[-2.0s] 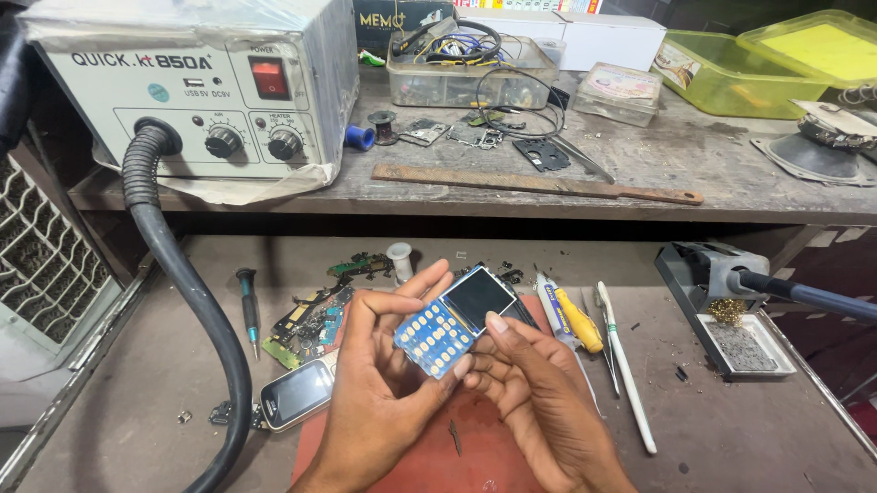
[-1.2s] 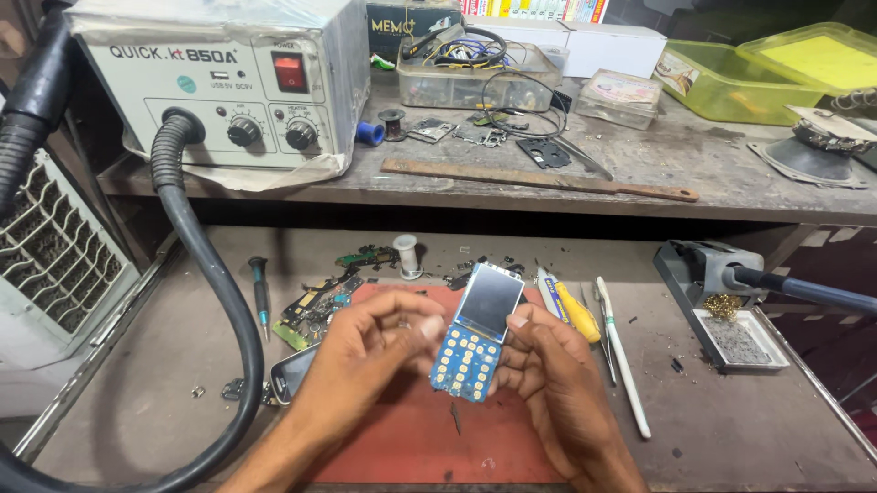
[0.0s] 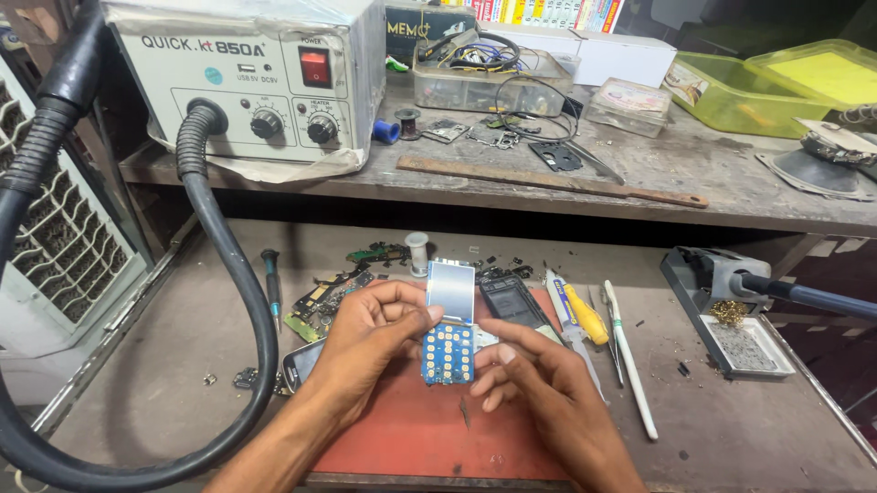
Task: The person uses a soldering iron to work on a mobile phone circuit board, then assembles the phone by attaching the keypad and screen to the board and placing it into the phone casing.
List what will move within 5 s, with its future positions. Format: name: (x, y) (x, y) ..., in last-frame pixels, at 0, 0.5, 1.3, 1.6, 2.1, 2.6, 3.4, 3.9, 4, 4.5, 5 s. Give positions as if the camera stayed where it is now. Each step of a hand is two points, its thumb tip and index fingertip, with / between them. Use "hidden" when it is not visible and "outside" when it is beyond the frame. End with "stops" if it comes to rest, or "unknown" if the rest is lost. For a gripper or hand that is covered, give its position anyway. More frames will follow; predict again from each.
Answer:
left hand: (437, 310)/(437, 310) (423, 304)/(427, 302) (423, 300)/(432, 297) (422, 304)/(432, 302) (424, 306)/(432, 303) (423, 303)/(432, 300) (435, 316)/(447, 304) stops
right hand: (501, 351)/(477, 327) (493, 367)/(494, 314) (499, 347)/(477, 307) (489, 347)/(473, 311) (490, 351)/(470, 312) (489, 337)/(490, 325) (506, 317)/(489, 305) (498, 335)/(483, 315) (498, 331)/(481, 314) (502, 325)/(488, 306) (514, 326)/(500, 314)

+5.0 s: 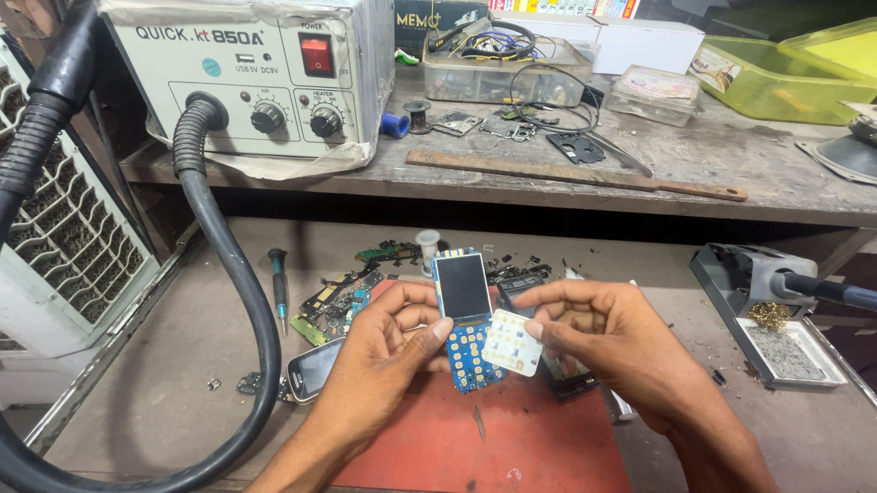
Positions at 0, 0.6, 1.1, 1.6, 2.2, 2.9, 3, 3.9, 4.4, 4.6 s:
white keypad membrane sheet: (513, 342) (500, 343) (486, 353) (482, 356) (479, 357) (495, 338) (500, 330) (503, 355) (496, 356) (492, 361)
left hand: (449, 324)/(453, 307) (448, 322)/(452, 305) (449, 325)/(454, 305) (450, 324)/(456, 304) (450, 325)/(456, 305) (451, 328)/(455, 304) (451, 327)/(455, 304) (445, 325)/(435, 294) (449, 329)/(442, 270) (449, 331)/(442, 269)
right hand: (531, 331)/(517, 317) (530, 348)/(528, 344) (513, 349)/(514, 357) (509, 351)/(508, 358) (503, 351)/(508, 355) (521, 352)/(502, 311) (519, 347)/(498, 300) (521, 337)/(518, 335) (516, 347)/(505, 321) (513, 352)/(508, 332)

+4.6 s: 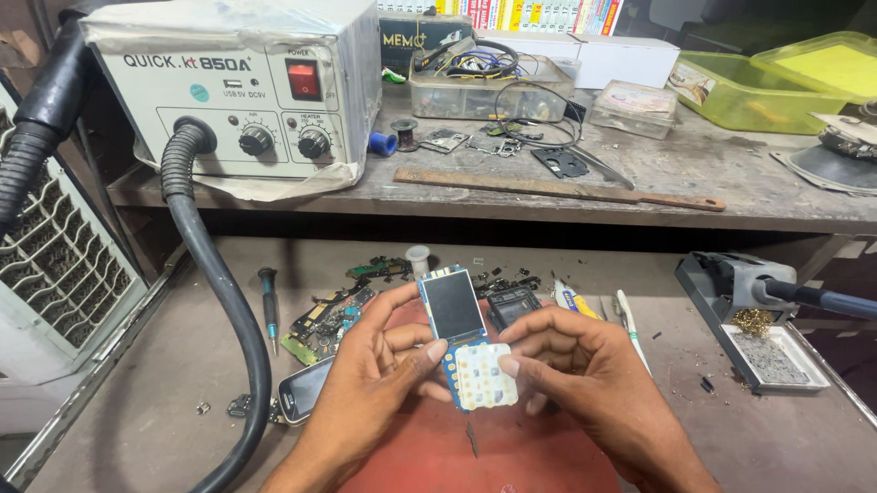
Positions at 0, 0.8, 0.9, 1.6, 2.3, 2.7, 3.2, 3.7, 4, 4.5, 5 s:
left hand: (441, 346)/(434, 284) (444, 349)/(438, 288) (444, 349)/(439, 290) (446, 351)/(437, 290) (447, 354)/(436, 291) (447, 360)/(433, 289) (449, 363)/(439, 291) (450, 367)/(440, 289) stops
right hand: (506, 365)/(500, 346) (501, 369)/(496, 354) (501, 368)/(496, 353) (500, 368)/(494, 351) (498, 367)/(494, 347) (492, 367)/(494, 347) (495, 372)/(486, 358) (495, 369)/(490, 365) (494, 368)/(491, 366) (495, 366)/(486, 362) (489, 372)/(493, 376)

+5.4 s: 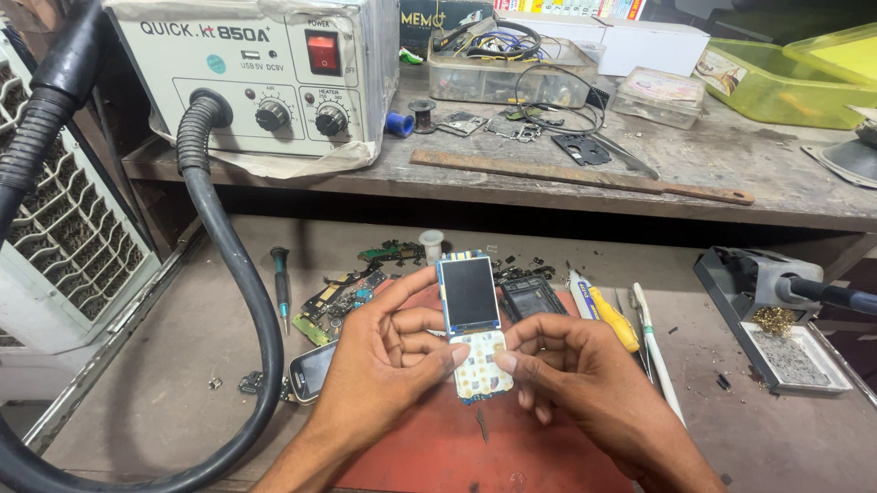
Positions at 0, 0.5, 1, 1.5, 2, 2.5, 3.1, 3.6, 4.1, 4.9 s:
right hand: (499, 356)/(502, 365) (503, 360)/(500, 365) (505, 366)/(503, 367) (503, 366)/(500, 368) (507, 362)/(501, 365) (511, 380)/(497, 355) (507, 386)/(498, 364) (509, 360)/(499, 361) (509, 360)/(499, 362) (511, 347)/(503, 366)

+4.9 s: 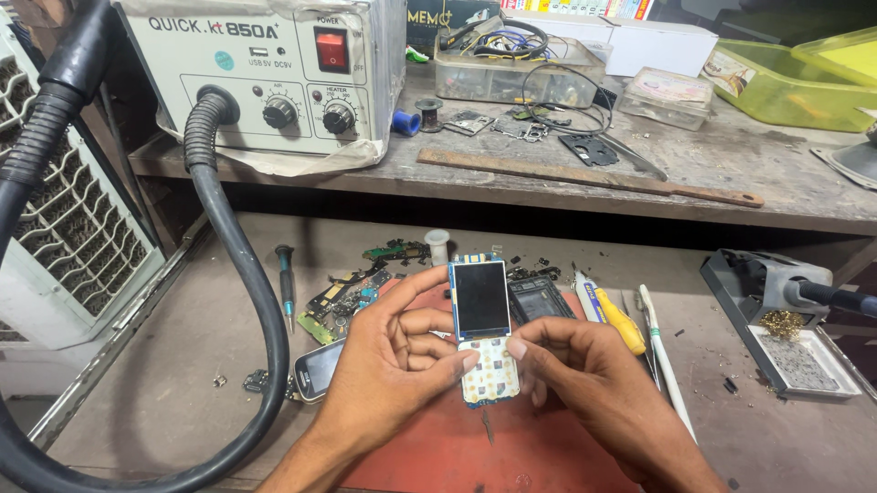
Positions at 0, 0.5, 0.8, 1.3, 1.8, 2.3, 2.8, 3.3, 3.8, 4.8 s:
blue phone circuit board with screen: (485, 330) (487, 332) (488, 332) (493, 327) (492, 322) (499, 324) (503, 328) (493, 360) (503, 351) (491, 339)
white keypad membrane sheet: (489, 368) (492, 369) (494, 368) (497, 361) (497, 355) (504, 359) (511, 364) (503, 396) (512, 386) (502, 371)
left hand: (471, 363)/(458, 270) (473, 359)/(460, 274) (476, 367)/(459, 275) (483, 363)/(475, 315) (486, 358)/(483, 354) (493, 360)/(495, 356) (493, 346)/(496, 343) (482, 382)/(483, 375) (489, 364)/(497, 354) (485, 360)/(489, 342)
right hand: (516, 349)/(508, 368) (512, 352)/(506, 363) (515, 358)/(509, 363) (517, 351)/(512, 359) (521, 351)/(512, 358) (519, 358)/(512, 370) (526, 363)/(520, 375) (519, 384)/(505, 385) (530, 372)/(510, 380) (538, 371)/(513, 367)

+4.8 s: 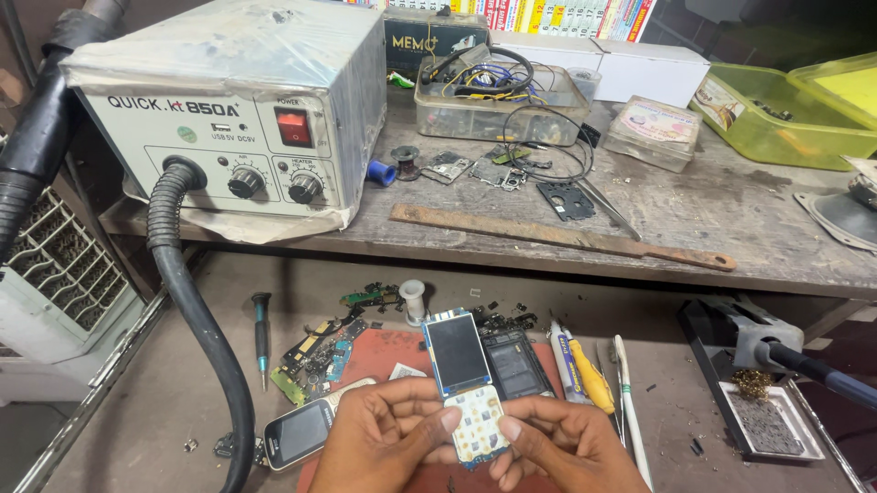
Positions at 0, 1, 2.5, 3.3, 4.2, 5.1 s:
blue phone circuit board with screen: (466, 389) (468, 393) (474, 398) (474, 396) (479, 395) (596, 380)
white keypad membrane sheet: (476, 423) (478, 429) (483, 433) (481, 434) (486, 435) (606, 416)
left hand: (456, 416)/(463, 393) (455, 421)/(465, 394) (471, 442)/(468, 412) (470, 443)/(467, 412) (468, 414)/(472, 410) (503, 479)/(476, 330)
right hand: (511, 423)/(489, 414) (511, 436)/(489, 423) (501, 416)/(487, 418) (495, 432)/(486, 415) (501, 432)/(491, 417) (627, 414)/(619, 400)

